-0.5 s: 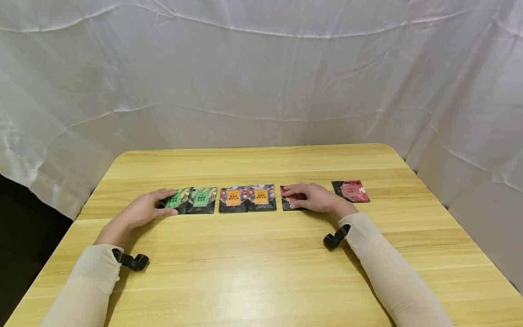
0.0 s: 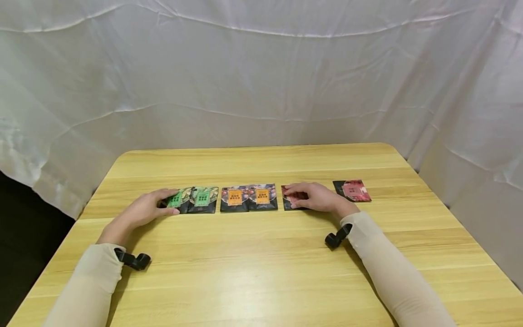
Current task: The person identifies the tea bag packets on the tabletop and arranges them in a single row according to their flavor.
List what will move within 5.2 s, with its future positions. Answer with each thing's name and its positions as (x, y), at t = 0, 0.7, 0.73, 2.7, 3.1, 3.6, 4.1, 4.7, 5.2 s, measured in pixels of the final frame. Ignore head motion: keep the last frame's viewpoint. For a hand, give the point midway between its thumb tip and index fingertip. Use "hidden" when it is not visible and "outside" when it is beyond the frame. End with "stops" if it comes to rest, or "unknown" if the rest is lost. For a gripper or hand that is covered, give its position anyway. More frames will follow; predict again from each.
red and black tea bag packet: (352, 191) (352, 191) (352, 191) (352, 191) (350, 191) (347, 193) (337, 195) (327, 195) (327, 195)
right hand: (289, 199) (298, 192) (299, 192) (347, 188) (344, 188) (338, 190) (326, 196) (316, 197) (319, 195)

